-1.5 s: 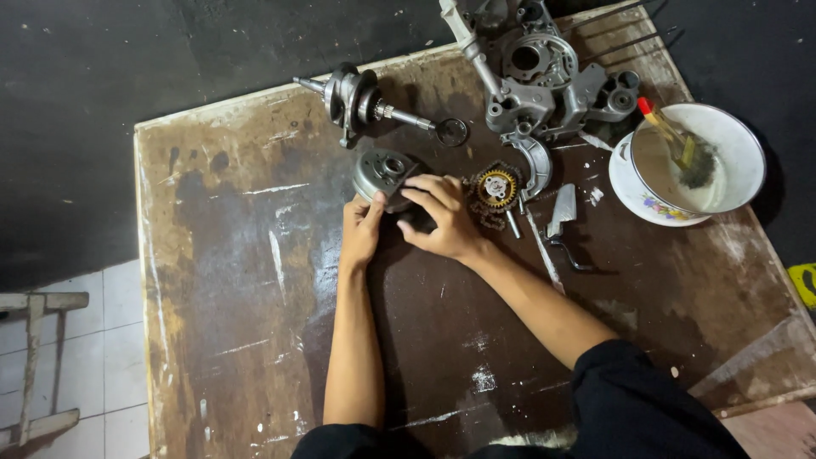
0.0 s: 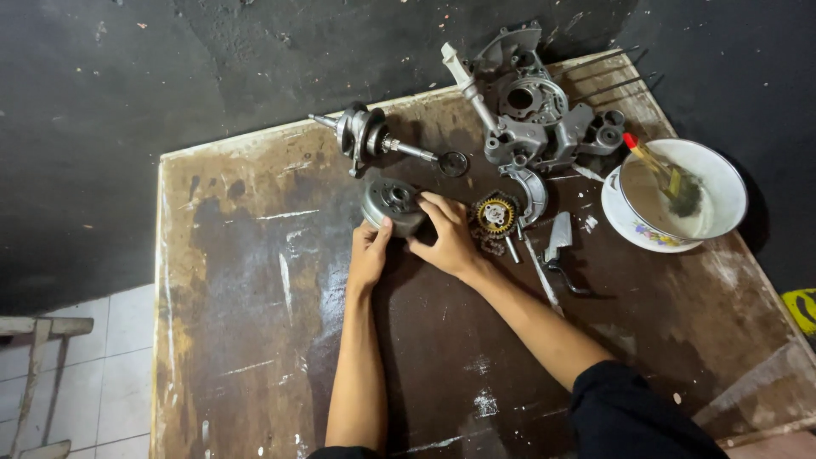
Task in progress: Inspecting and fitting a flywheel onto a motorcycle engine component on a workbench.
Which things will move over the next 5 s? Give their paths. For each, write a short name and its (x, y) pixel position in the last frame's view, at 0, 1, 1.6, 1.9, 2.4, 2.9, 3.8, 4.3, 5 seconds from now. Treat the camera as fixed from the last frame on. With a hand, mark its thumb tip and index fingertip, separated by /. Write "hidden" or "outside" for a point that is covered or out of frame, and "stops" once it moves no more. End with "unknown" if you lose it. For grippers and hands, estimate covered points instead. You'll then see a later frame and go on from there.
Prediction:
left hand: (388, 220)/(399, 219) (401, 231)/(400, 219) (410, 236)/(404, 218) (410, 234)/(404, 217) (397, 230)/(398, 216) (409, 237)/(403, 219) stops

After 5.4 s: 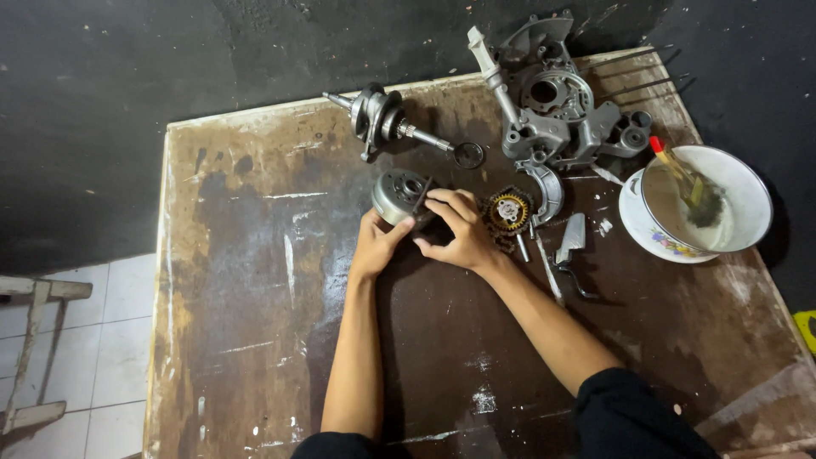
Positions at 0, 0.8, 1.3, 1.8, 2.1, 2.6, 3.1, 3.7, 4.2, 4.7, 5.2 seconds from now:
left hand: (411, 220)/(410, 205) (411, 220)/(410, 201) (403, 215)/(410, 212) (402, 215)/(411, 213) (399, 212)/(410, 209) (390, 208)/(401, 201) stops

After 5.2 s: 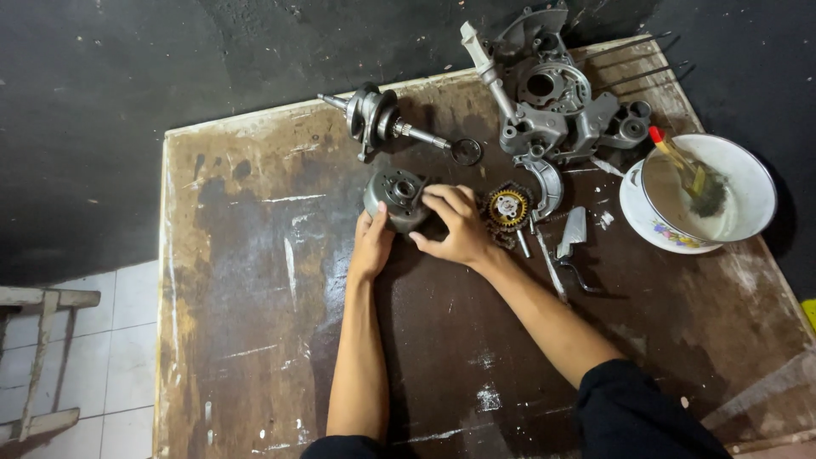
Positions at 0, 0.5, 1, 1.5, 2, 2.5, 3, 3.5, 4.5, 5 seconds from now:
left hand: (380, 203)/(397, 195) (379, 203)/(397, 194) (378, 205)/(395, 196) (381, 205)/(395, 196) (381, 205)/(390, 195) (379, 203)/(396, 193) (382, 206)/(394, 197) (400, 212)/(396, 195) (398, 211)/(402, 202) (392, 207)/(403, 201)
right hand: (415, 238)/(422, 200) (412, 243)/(419, 205) (412, 245)/(417, 207) (415, 233)/(425, 191) (415, 229)/(422, 201) (416, 230)/(422, 197) (415, 240)/(414, 208) (420, 235)/(422, 200) (421, 221)/(426, 192) (417, 229)/(426, 192)

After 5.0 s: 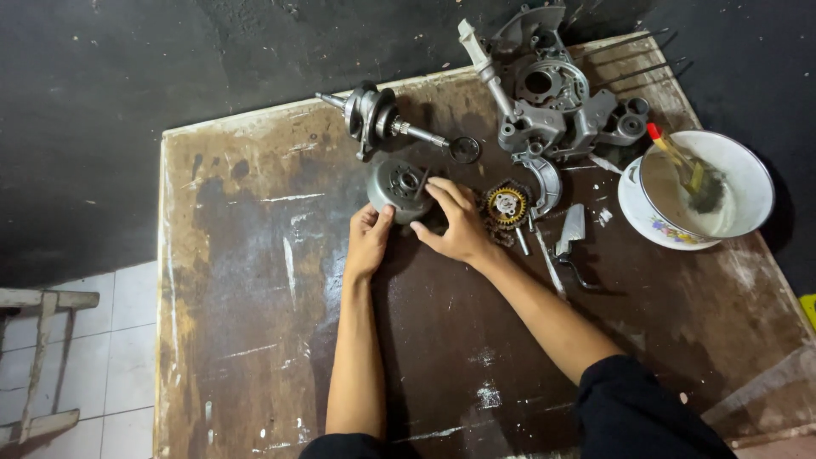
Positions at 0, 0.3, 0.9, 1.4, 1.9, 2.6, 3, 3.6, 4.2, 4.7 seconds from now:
dark piece of sandpaper: (425, 199) (425, 204) (424, 202) (414, 207) (423, 203) (412, 207) (415, 205) (419, 203) (420, 201) (411, 209)
left hand: (390, 206)/(401, 200) (377, 201)/(399, 203) stops
right hand: (416, 227)/(425, 190) (419, 229)/(426, 200) (418, 229)/(422, 196) (416, 237)/(420, 205) (419, 227)/(424, 199) (413, 236)/(416, 208) (414, 233)/(416, 209) (418, 227)/(418, 207) (418, 225)/(419, 204) (416, 232)/(414, 213)

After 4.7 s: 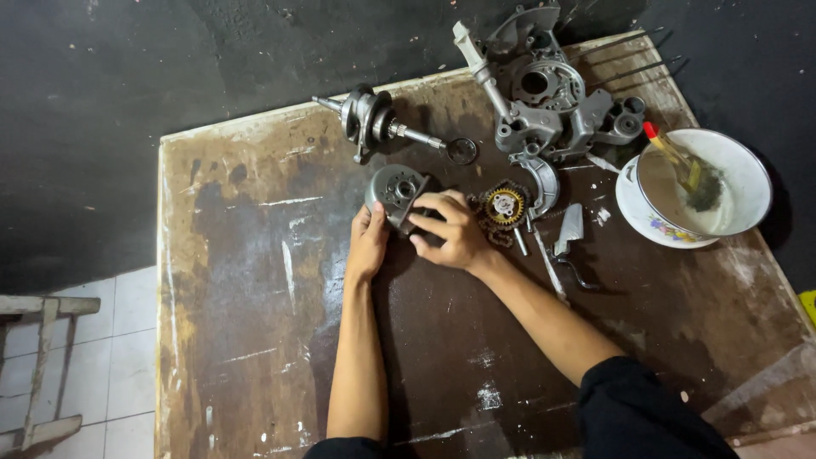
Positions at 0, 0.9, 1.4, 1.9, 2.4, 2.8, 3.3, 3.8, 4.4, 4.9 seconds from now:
dark piece of sandpaper: (412, 210) (421, 201) (411, 207) (422, 201) (419, 201) (419, 202) (413, 208) (419, 201) (413, 211) (427, 202)
left hand: (378, 203)/(395, 202) (394, 208)/(398, 193) (383, 206)/(396, 199) (400, 213)/(397, 191) (412, 220)/(402, 197) (418, 224)/(405, 197) (413, 222)/(403, 198) (393, 211)/(395, 198) (388, 210)/(390, 195) (402, 215)/(404, 203)
right hand: (417, 233)/(415, 214) (421, 222)/(426, 197) (419, 234)/(418, 206) (422, 224)/(424, 196) (423, 225)/(423, 200) (423, 218)/(424, 197) (424, 224)/(420, 203) (424, 218)/(423, 196) (412, 234)/(418, 200) (417, 228)/(423, 191)

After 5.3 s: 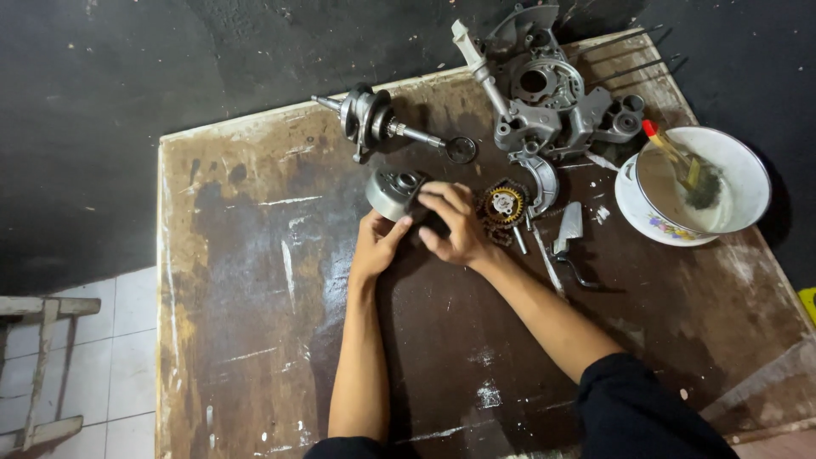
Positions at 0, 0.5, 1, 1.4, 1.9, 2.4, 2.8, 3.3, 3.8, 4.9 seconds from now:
left hand: (408, 220)/(408, 205) (406, 217)/(408, 207) (407, 218)/(409, 207) (392, 209)/(401, 206) (374, 208)/(385, 220) (387, 208)/(397, 200) (388, 212)/(391, 196) (384, 203)/(391, 194) (392, 205)/(399, 192) (387, 204)/(396, 200)

